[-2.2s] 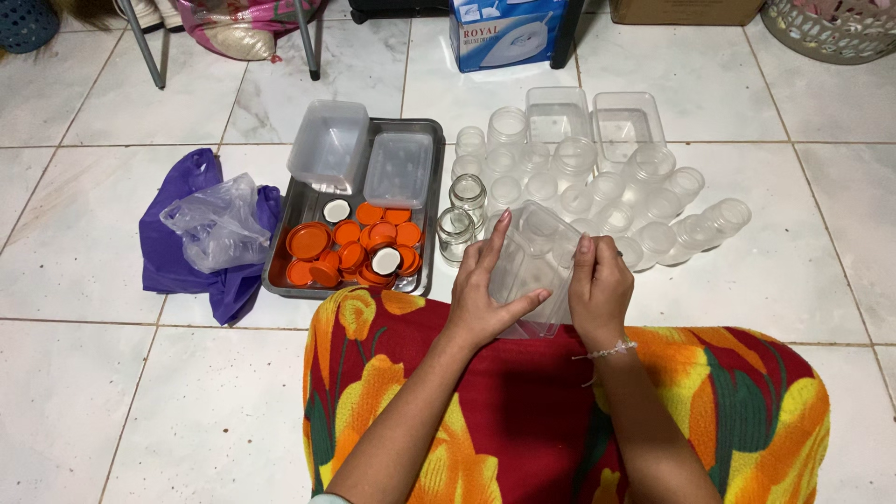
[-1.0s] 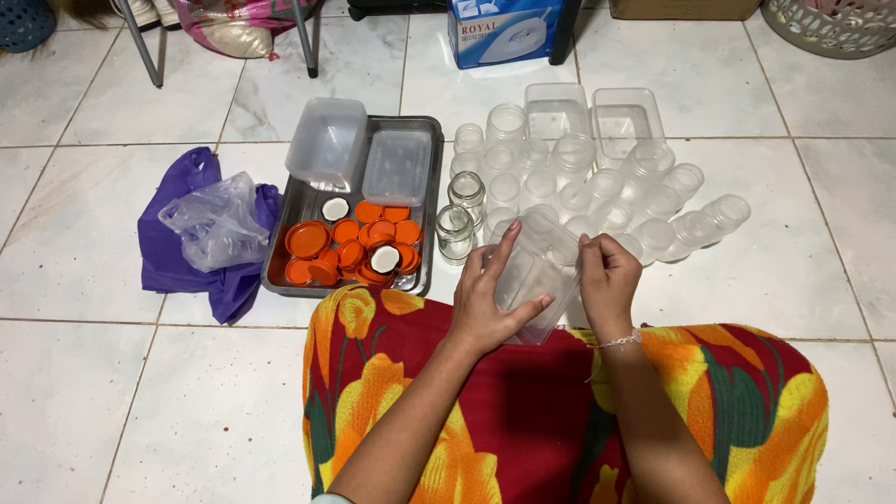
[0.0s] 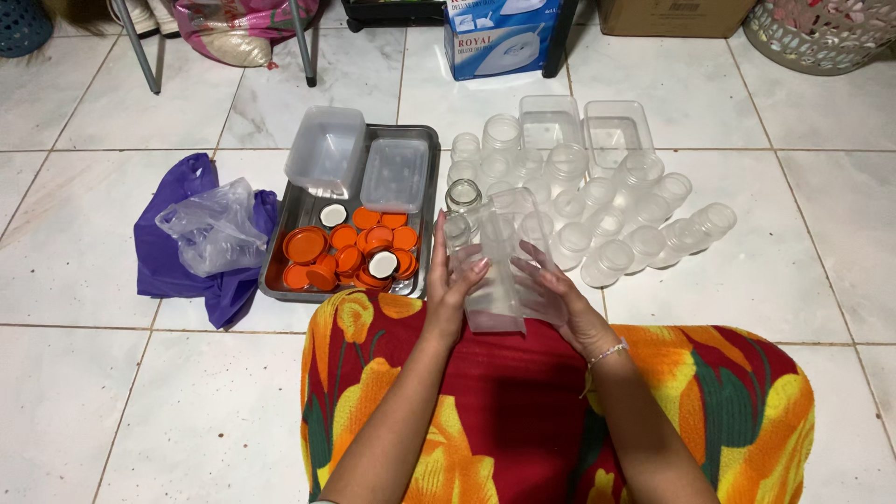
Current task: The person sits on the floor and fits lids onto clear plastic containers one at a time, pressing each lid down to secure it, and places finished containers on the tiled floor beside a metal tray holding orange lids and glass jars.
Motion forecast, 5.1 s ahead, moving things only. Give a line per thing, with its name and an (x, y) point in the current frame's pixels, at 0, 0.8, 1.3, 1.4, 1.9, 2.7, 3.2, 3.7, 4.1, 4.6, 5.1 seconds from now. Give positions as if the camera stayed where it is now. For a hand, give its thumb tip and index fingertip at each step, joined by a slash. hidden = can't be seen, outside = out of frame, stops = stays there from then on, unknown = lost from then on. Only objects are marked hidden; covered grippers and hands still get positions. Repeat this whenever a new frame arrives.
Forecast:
clear rectangular plastic container: (487, 270) (472, 262) (482, 258) (481, 253) (469, 243) (319, 135) stops
clear rectangular plastic lid: (528, 258) (553, 243) (558, 240) (556, 240) (559, 234) (456, 151) (408, 216) (409, 232) (433, 162) (392, 179) (392, 177)
left hand: (482, 264)/(437, 216) (430, 246)/(450, 233) (433, 246)/(436, 227) (429, 245)/(435, 225) (448, 256)/(435, 228) (279, 149)/(276, 115) (328, 145)/(291, 124) (343, 142)/(283, 131) (365, 170)/(387, 176) (360, 203)/(364, 202) (367, 206)/(359, 203)
right hand: (547, 274)/(525, 245) (597, 258)/(525, 241) (599, 257)/(534, 236) (599, 256)/(533, 236) (609, 247)/(538, 228) (481, 144)/(437, 135) (428, 179)/(419, 167) (425, 210)/(418, 192) (457, 149)/(467, 130) (427, 180)/(435, 160) (438, 203)/(444, 185)

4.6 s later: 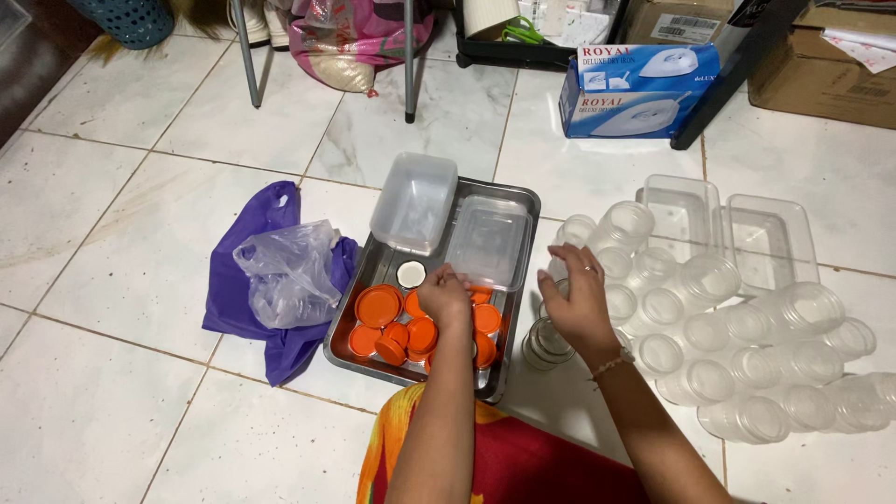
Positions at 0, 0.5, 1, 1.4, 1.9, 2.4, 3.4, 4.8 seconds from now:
clear plastic container with lid: (769, 244) (769, 244) (769, 244) (769, 244) (769, 244) (769, 244) (790, 229) (620, 369)
left hand: (449, 267)/(452, 265) (455, 272)/(446, 265) (460, 269)/(445, 253) (482, 269)/(474, 251) (494, 269)/(484, 255) (517, 252)/(503, 227) (601, 230)/(601, 222) (632, 431)/(576, 343)
right hand: (541, 275)/(553, 249) (545, 297)/(554, 274) (543, 296)/(550, 275) (544, 297)/(550, 274) (546, 292)/(556, 265) (751, 247)/(754, 229) (766, 267)/(765, 262) (670, 470)/(663, 441)

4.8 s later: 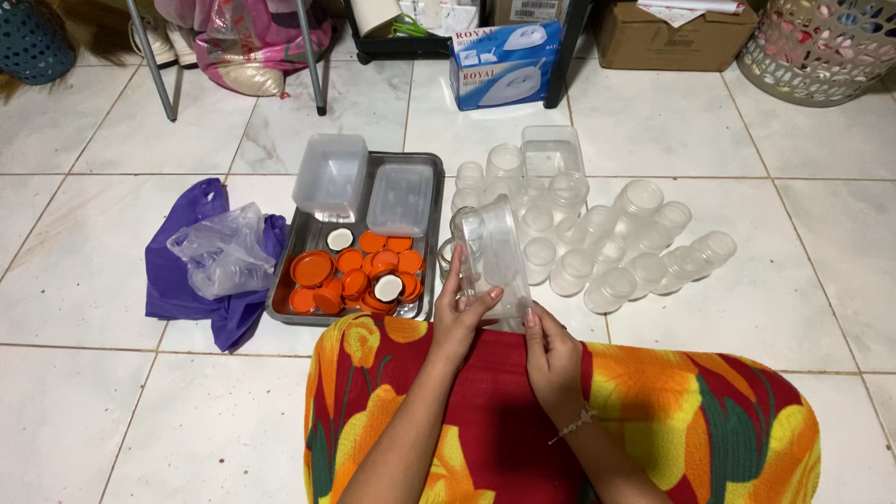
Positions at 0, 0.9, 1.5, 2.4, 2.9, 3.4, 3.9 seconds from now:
right hand: (530, 319)/(528, 305) (532, 306)/(533, 288) (534, 300)/(534, 293) (532, 295)/(548, 288) (525, 299)/(537, 292) stops

